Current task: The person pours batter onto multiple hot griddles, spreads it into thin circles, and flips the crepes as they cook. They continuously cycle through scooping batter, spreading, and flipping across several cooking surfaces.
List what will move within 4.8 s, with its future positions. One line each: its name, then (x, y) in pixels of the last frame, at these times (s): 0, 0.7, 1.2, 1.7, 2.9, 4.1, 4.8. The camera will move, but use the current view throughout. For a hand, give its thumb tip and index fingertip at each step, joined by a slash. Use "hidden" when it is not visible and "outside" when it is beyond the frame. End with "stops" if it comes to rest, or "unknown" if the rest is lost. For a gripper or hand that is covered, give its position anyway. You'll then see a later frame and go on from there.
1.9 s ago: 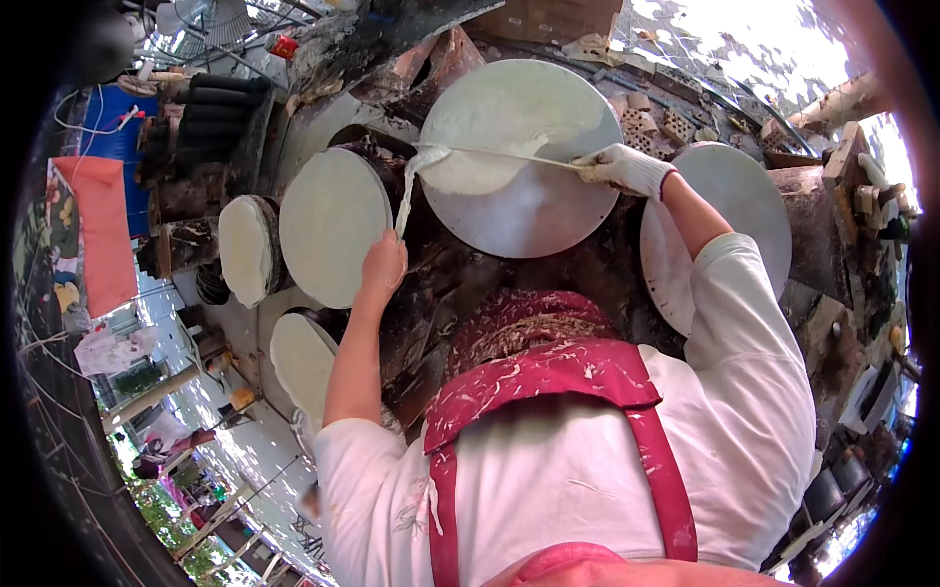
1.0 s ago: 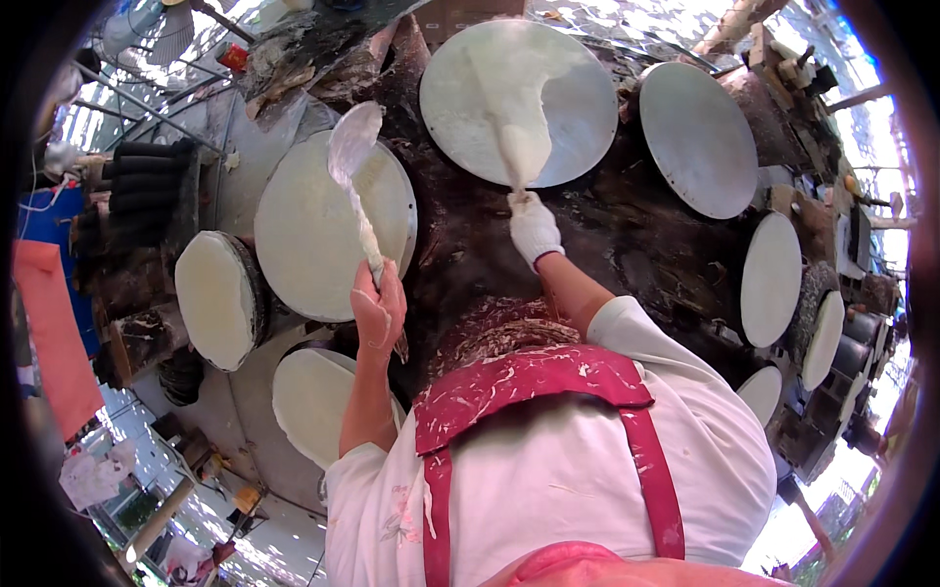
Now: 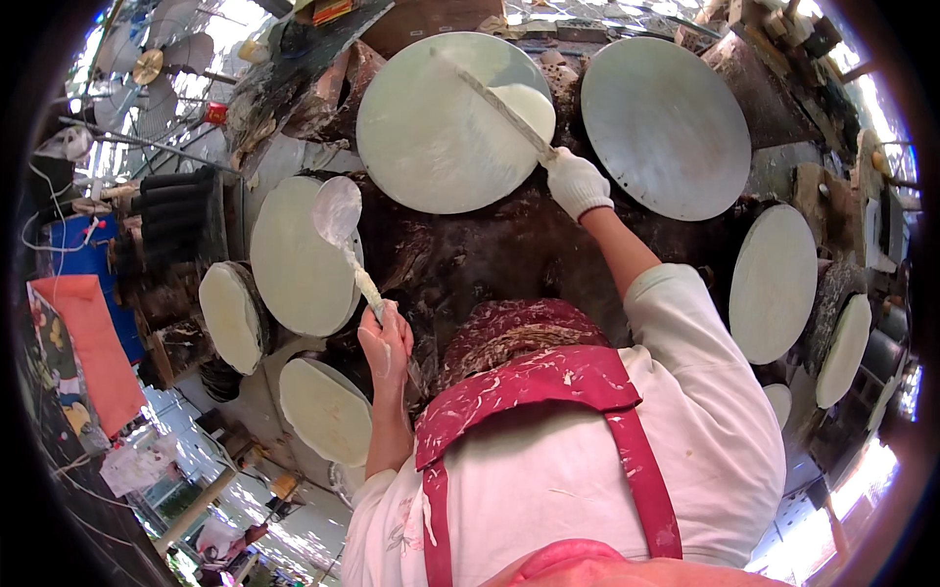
metal ladle: (360, 276) (375, 255) (401, 152) (444, 123) (705, 112) (541, 122) (550, 169)
long flat spreading stick: (521, 126) (459, 88) (565, 131) (512, 169) (726, 166) (690, 143) (700, 127)
left hand: (388, 302)/(397, 307) (404, 291)/(412, 297) (418, 173)/(420, 190) (452, 139)/(450, 146) (711, 122)/(704, 136) (548, 155)/(546, 170) (566, 200)/(566, 217)
right hand: (551, 162)/(558, 165) (503, 131)/(514, 108) (586, 182)/(579, 176) (522, 215)/(518, 214) (716, 224)/(728, 213) (696, 182)/(689, 178) (728, 168)/(718, 163)

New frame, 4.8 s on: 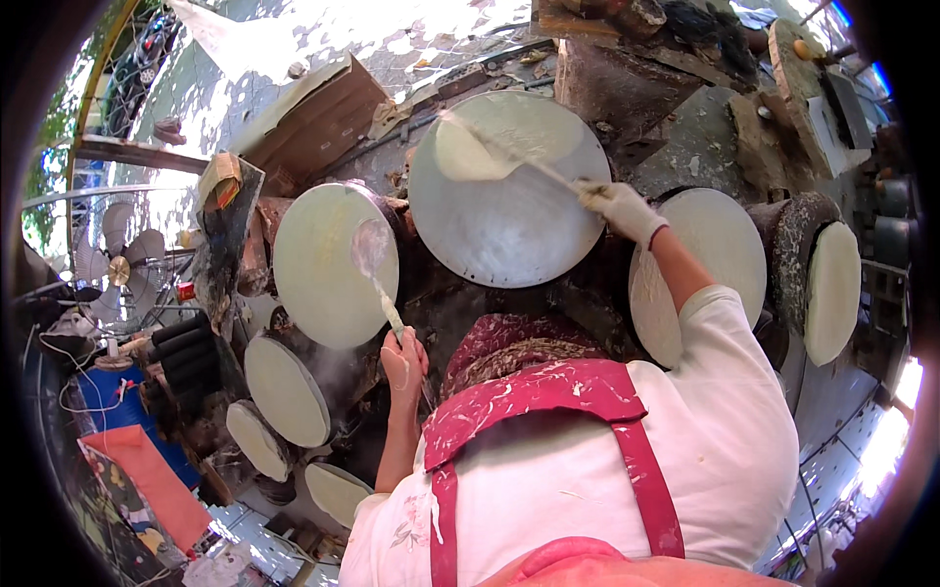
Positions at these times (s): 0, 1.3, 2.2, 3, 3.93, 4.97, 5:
metal ladle: (388, 305) (469, 306) (357, 346) (410, 349) (432, 330) (497, 231) (493, 232)
long flat spreading stick: (540, 169) (578, 247) (495, 277) (572, 241) (591, 251) (545, 252) (557, 248)
left hand: (408, 324)/(415, 337) (462, 352)/(451, 352) (373, 367)/(378, 374) (432, 373)/(438, 377) (451, 353)/(455, 364) (495, 229)/(488, 238) (481, 229)/(473, 239)
right hand: (583, 198)/(578, 193) (609, 287)/(598, 285) (504, 303)/(513, 300) (582, 272)/(588, 266) (602, 285)/(599, 272) (568, 288)/(561, 279) (575, 285)/(567, 275)

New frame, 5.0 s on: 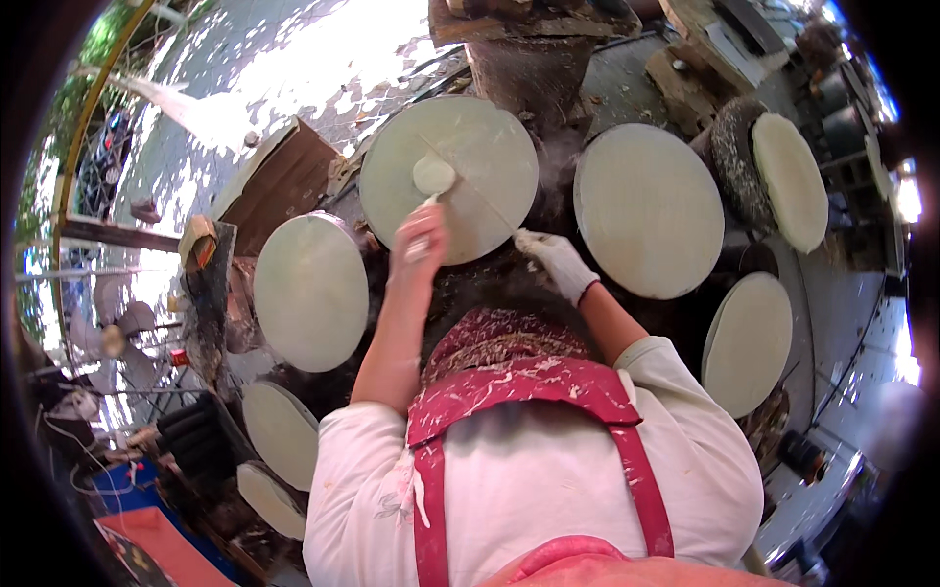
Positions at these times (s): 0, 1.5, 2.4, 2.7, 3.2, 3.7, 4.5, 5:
metal ladle: (429, 204) outside outside outside outside outside outside outside
long flat spreading stick: (496, 213) (308, 494) (308, 584) (399, 568) (408, 566) outside (231, 457) (238, 470)
pale thin crepe: (279, 434) (279, 434) (288, 563) (361, 547) (370, 550) (347, 558) hidden hidden
crepe with browned spots: (346, 529) (346, 529) (346, 529) (346, 529) (345, 539) (345, 549) (275, 492) (280, 510)
left hand: (419, 205)/(413, 214) outside outside outside outside outside outside outside
right hand: (521, 239)/(515, 237) (318, 478)/(307, 473) (289, 566)/(288, 565) (392, 560)/(389, 559) (414, 554)/(396, 557) (332, 577)/(327, 579) (247, 463)/(245, 460) (252, 476)/(251, 466)

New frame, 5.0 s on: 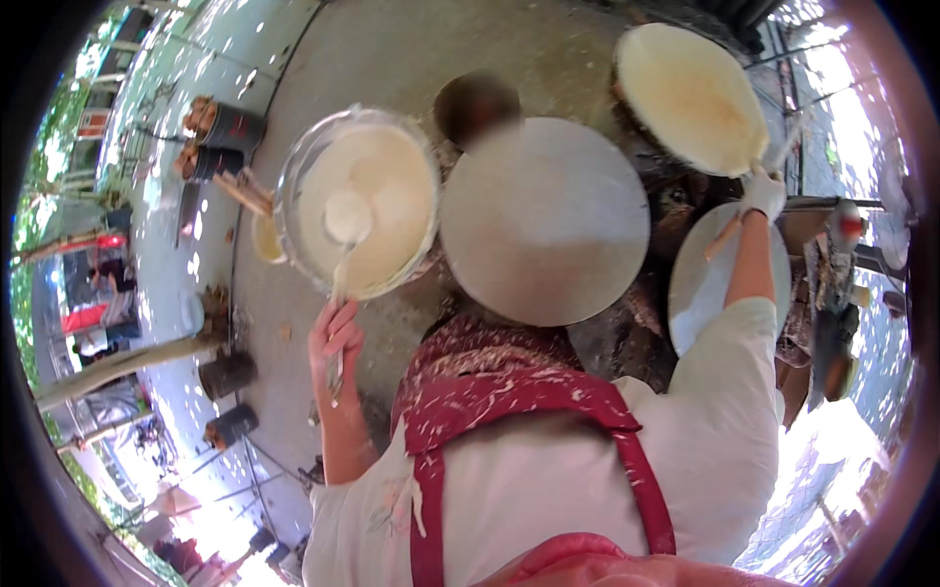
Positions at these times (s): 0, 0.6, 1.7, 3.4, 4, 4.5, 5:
metal ladle: (341, 279) (397, 201) (225, 268) (430, 209) (367, 248) (389, 288) (396, 316)
long flat spreading stick: (778, 158) (514, 337) (462, 338) (590, 252) (614, 228) (581, 229) (577, 237)
left hand: (328, 303)/(336, 305) (390, 223)/(382, 227) (222, 274)/(231, 285) (433, 245)/(428, 255) (399, 282)/(410, 287) (409, 320)/(412, 323) (416, 338)/(416, 353)
right hand: (756, 158)/(759, 167) (487, 392)/(509, 378) (456, 409)/(472, 388) (586, 307)/(597, 295) (617, 281)/(614, 271) (610, 269)/(604, 256) (621, 261)/(612, 245)

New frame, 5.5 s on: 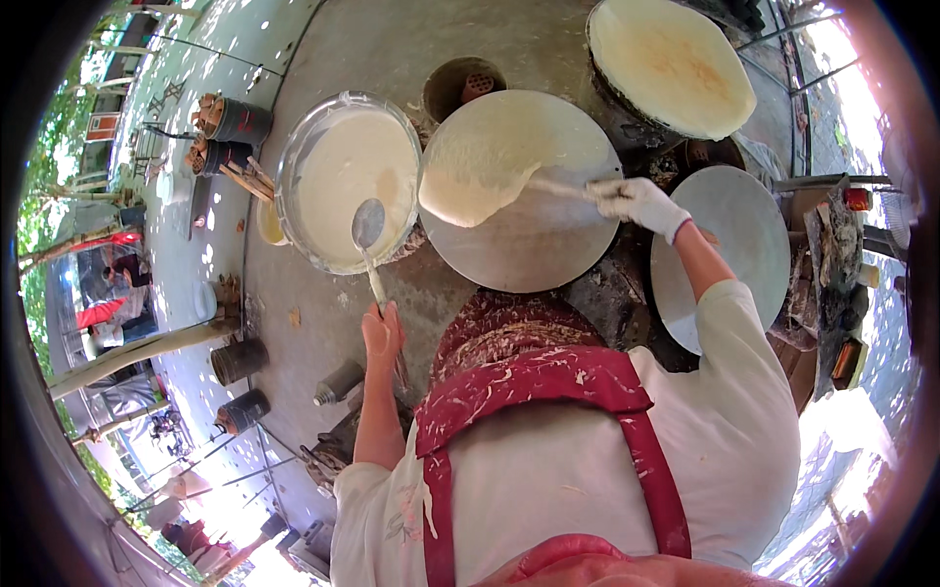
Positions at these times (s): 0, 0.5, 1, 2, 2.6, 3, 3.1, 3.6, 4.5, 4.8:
metal ladle: (376, 283) (403, 236) (460, 300) (343, 335) (384, 349) (393, 348) (395, 346) (419, 307) (487, 230) (507, 200)
long flat spreading stick: (558, 188) (551, 164) (595, 257) (532, 255) (589, 212) (594, 166) (589, 150) (596, 254) (533, 263) (559, 266)
left hand: (391, 300)/(390, 312) (407, 270)/(396, 272) (443, 337)/(435, 333) (362, 355)/(366, 364) (402, 366)/(408, 371) (411, 367)/(416, 372) (413, 366)/(419, 371) (435, 324)/(435, 336) (501, 240)/(500, 243) (488, 203)/(500, 218)
right hand: (600, 204)/(592, 193) (598, 199)/(591, 183) (598, 311)/(590, 297) (543, 298)/(554, 302) (600, 259)/(606, 265) (615, 204)/(630, 195) (600, 190)/(609, 182) (610, 302)/(606, 290) (527, 308)/(527, 299) (541, 315)/(547, 303)

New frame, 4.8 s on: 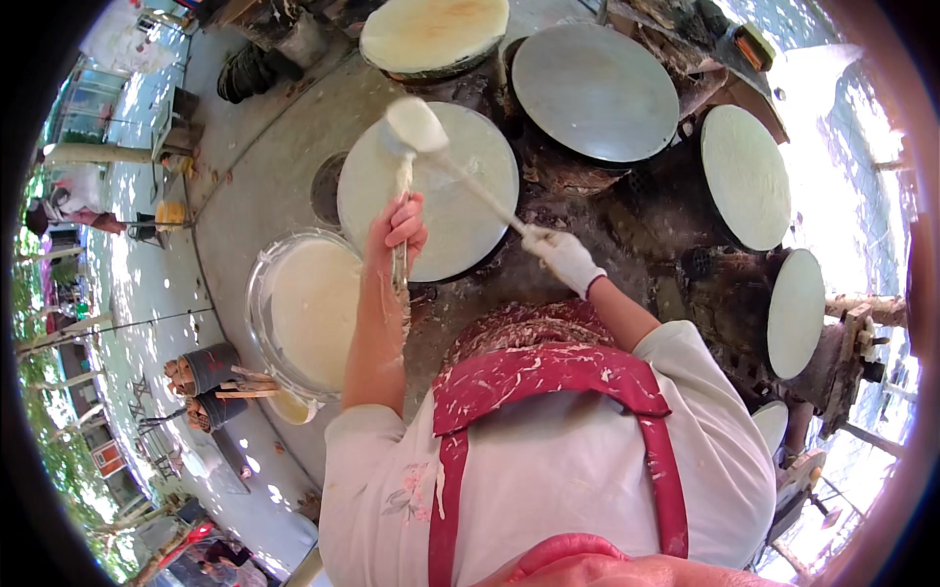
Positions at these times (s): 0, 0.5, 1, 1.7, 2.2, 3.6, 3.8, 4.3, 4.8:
metal ladle: (404, 179) (601, 46) (530, 31) (476, 130) (493, 152) (495, 137) (511, 127) (570, 189) (464, 178)
long flat spreading stick: (496, 205) (669, 106) (645, 103) (653, 86) (621, 92) (630, 111) (614, 70) (664, 144) (580, 148)
left hand: (395, 193)/(411, 194) (601, 53)/(609, 68) (562, 55)/(546, 52) (496, 148)/(500, 156) (516, 167)/(519, 176) (517, 162)/(501, 167) (525, 153)/(510, 158) (568, 230)/(556, 226) (485, 207)/(488, 212)
right hand: (521, 246)/(520, 240) (676, 158)/(677, 146) (655, 133)/(648, 137) (669, 119)/(661, 121) (653, 117)/(644, 118) (669, 111)/(657, 110) (653, 91)/(640, 83) (692, 166)/(677, 166) (589, 172)/(589, 181)

